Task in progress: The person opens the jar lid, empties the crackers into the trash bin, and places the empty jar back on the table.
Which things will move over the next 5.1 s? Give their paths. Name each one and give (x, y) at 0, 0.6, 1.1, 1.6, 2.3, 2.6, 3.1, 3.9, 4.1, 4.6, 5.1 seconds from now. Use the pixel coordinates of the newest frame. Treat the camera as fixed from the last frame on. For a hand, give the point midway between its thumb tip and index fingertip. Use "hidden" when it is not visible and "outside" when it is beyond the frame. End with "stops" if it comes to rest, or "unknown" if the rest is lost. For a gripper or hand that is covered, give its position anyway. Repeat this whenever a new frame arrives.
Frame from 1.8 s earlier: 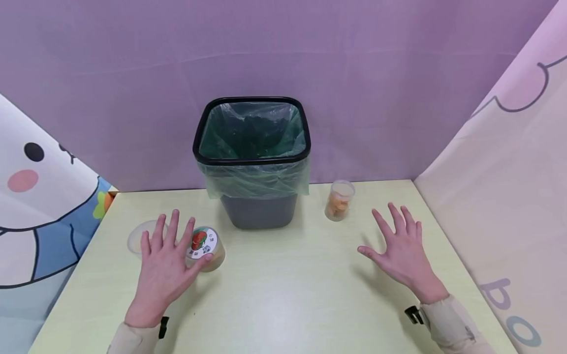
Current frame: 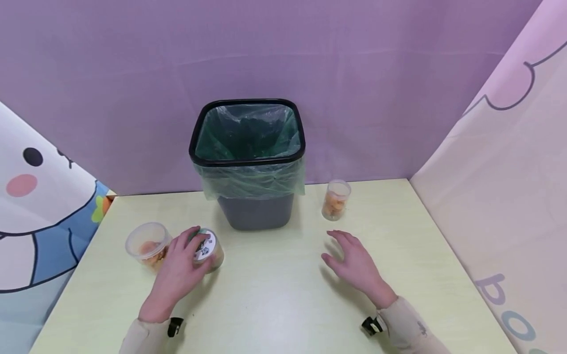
clear plastic cracker jar: (207, 252) (219, 259) (240, 267) (262, 273) (278, 277) stops
round jar lid with tomato label: (202, 244) (213, 253) (236, 260) (260, 267) (277, 271) stops
left hand: (208, 248) (221, 258) (243, 267) (268, 275) (285, 283) (287, 283) (278, 274) stops
right hand: (324, 244) (308, 258) (296, 268) (286, 274) (280, 274) stops

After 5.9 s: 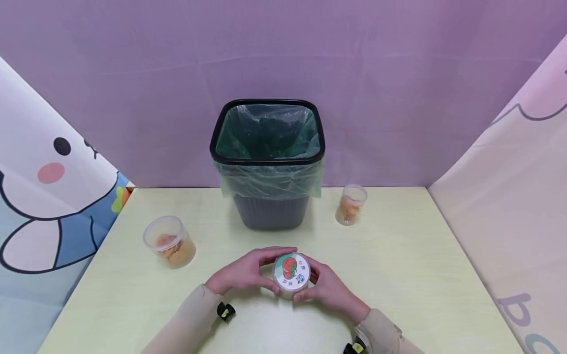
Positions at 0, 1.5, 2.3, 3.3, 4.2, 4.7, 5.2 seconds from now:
left hand: (286, 270) (286, 272) (288, 267) (291, 271) (287, 262) (292, 255) (291, 274)

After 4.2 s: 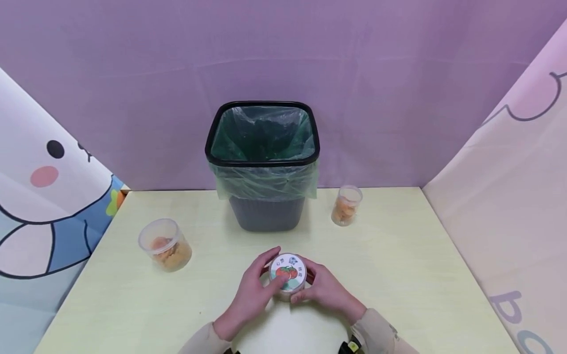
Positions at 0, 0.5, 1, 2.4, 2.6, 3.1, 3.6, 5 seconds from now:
left hand: (283, 263) (288, 256) (287, 275) (288, 272) (286, 269) (285, 273) (287, 273) (289, 270)

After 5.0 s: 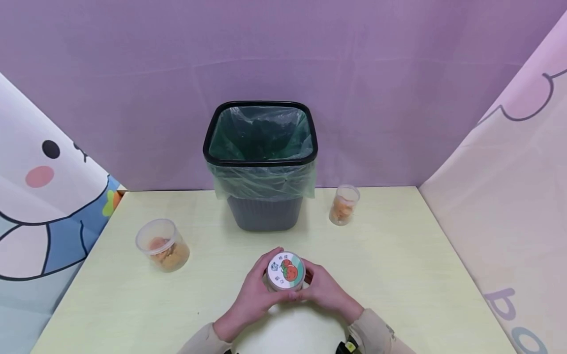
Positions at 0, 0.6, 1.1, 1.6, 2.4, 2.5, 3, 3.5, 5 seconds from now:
round jar lid with tomato label: (286, 270) (275, 263) (250, 253) (230, 248) (227, 256) stops
left hand: (287, 270) (275, 263) (250, 252) (229, 247) (226, 255) (226, 255) (226, 253) (224, 236) (211, 143)

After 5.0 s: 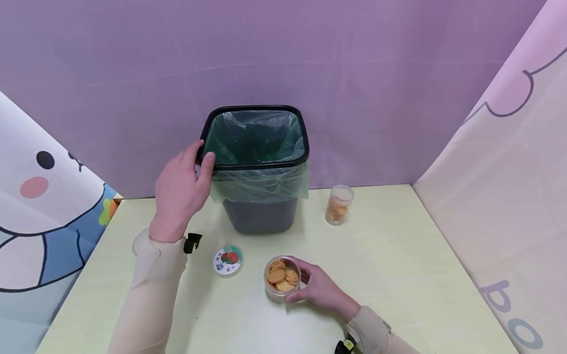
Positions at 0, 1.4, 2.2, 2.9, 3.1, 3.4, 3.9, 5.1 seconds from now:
clear plastic cracker jar: (283, 279) (283, 278) (287, 274) (313, 232) (322, 219) (334, 197) (334, 157) (308, 110)
bunch of round golden crackers: (283, 276) (283, 276) (287, 269) (313, 229) (322, 216) (334, 193) (334, 154) (309, 111)
right hand: (281, 279) (281, 279) (285, 271) (314, 230) (322, 217) (334, 192) (333, 153) (302, 106)

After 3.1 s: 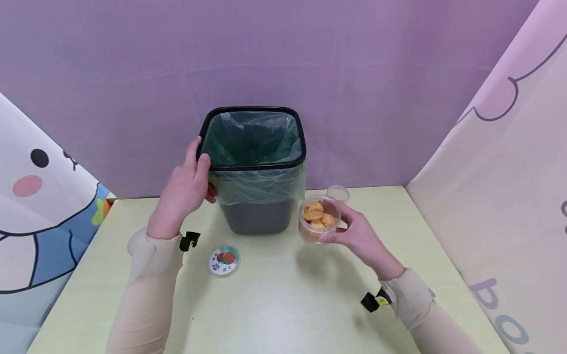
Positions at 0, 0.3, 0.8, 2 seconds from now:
clear plastic cracker jar: (319, 219) (331, 198) (332, 160) (307, 113)
bunch of round golden crackers: (319, 216) (331, 194) (332, 157) (308, 114)
right hand: (319, 217) (331, 194) (331, 156) (301, 109)

